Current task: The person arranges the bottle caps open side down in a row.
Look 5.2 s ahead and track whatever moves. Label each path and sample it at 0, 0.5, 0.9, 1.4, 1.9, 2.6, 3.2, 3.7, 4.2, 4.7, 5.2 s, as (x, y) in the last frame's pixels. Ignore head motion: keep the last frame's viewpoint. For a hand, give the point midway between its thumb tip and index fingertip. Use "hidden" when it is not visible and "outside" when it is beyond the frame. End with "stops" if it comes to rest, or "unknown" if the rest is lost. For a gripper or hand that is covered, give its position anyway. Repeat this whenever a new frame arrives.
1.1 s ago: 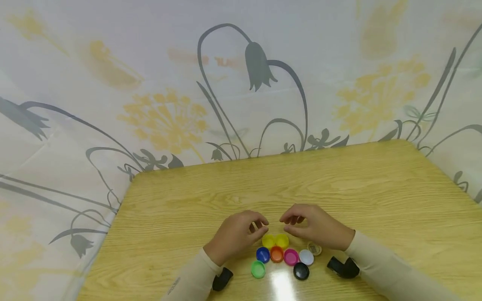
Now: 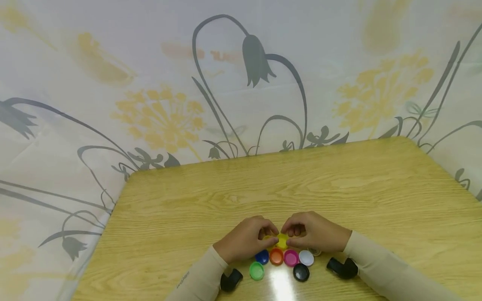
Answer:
yellow bottle cap: (282, 241) (282, 241) (282, 240) (281, 238) (280, 238) (279, 235) (271, 225) (268, 219) stops
left hand: (281, 237) (281, 239) (281, 240) (280, 240) (280, 239) (279, 236) (272, 225) (269, 219) (269, 219) (269, 217) (270, 221)
right hand: (286, 238) (286, 240) (286, 239) (285, 238) (285, 238) (283, 235) (276, 224) (273, 218) stops

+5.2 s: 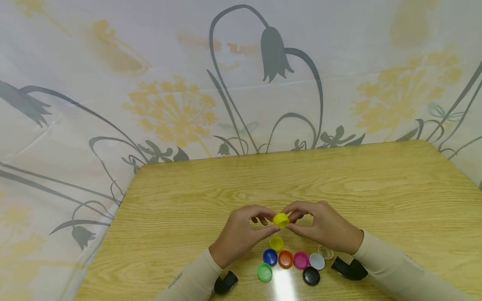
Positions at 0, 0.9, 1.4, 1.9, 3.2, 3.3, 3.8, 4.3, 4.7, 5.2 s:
yellow bottle cap: (281, 220) (281, 222) (279, 221) (269, 216) (244, 218) stops
left hand: (281, 221) (281, 223) (281, 221) (272, 217) (246, 220) (246, 221) (245, 222) (247, 217) (262, 225) (273, 237)
right hand: (285, 220) (285, 221) (283, 222) (273, 217) (251, 218) (250, 219) (249, 219) (267, 218) (279, 227) (282, 237)

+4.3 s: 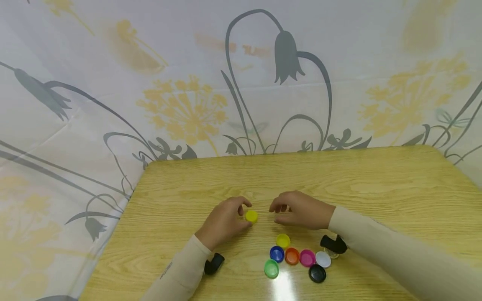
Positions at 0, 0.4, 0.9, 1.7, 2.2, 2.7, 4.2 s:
yellow bottle cap: (283, 241) (283, 241) (283, 241) (284, 241) (283, 241) (284, 240) (283, 222)
left hand: (255, 215) (269, 223) (280, 235) (280, 240) (281, 241) (282, 240) (282, 220)
right hand: (274, 217) (286, 225) (289, 235) (290, 240) (288, 240) (288, 239) (287, 222)

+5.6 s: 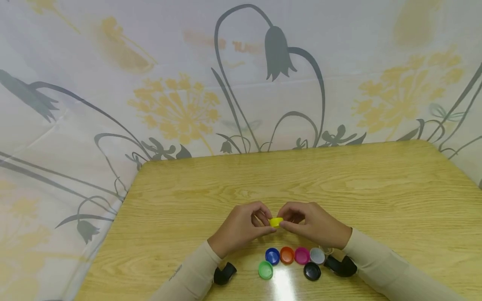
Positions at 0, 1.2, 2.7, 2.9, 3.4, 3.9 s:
yellow bottle cap: (276, 222) (275, 220) (259, 211) stops
left hand: (275, 224) (277, 220) (260, 211) stops
right hand: (280, 222) (279, 221) (262, 213) (262, 215) stops

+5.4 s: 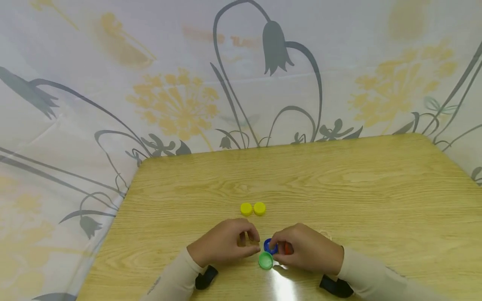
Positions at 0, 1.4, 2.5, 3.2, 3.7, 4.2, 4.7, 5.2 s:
green bottle cap: (265, 261) (265, 260) (264, 238) (266, 234) stops
left hand: (261, 244) (263, 259) (264, 241) (266, 235) (267, 231) (266, 233) (266, 234) (267, 237)
right hand: (272, 254) (274, 264) (268, 241) (271, 233) stops

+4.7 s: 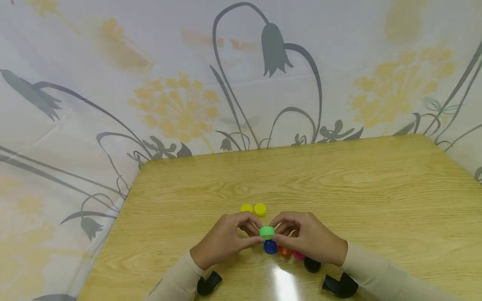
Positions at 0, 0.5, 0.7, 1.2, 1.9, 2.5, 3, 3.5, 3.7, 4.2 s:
green bottle cap: (267, 232) (268, 235) (268, 233) (270, 228) (276, 201) (278, 198) (275, 203) (274, 207) stops
left hand: (266, 235) (267, 238) (269, 234) (270, 227) (276, 201) (278, 200) (275, 204) (275, 209) stops
right hand: (271, 232) (271, 233) (271, 233) (272, 227) (277, 202) (279, 200) (277, 204) (277, 208) stops

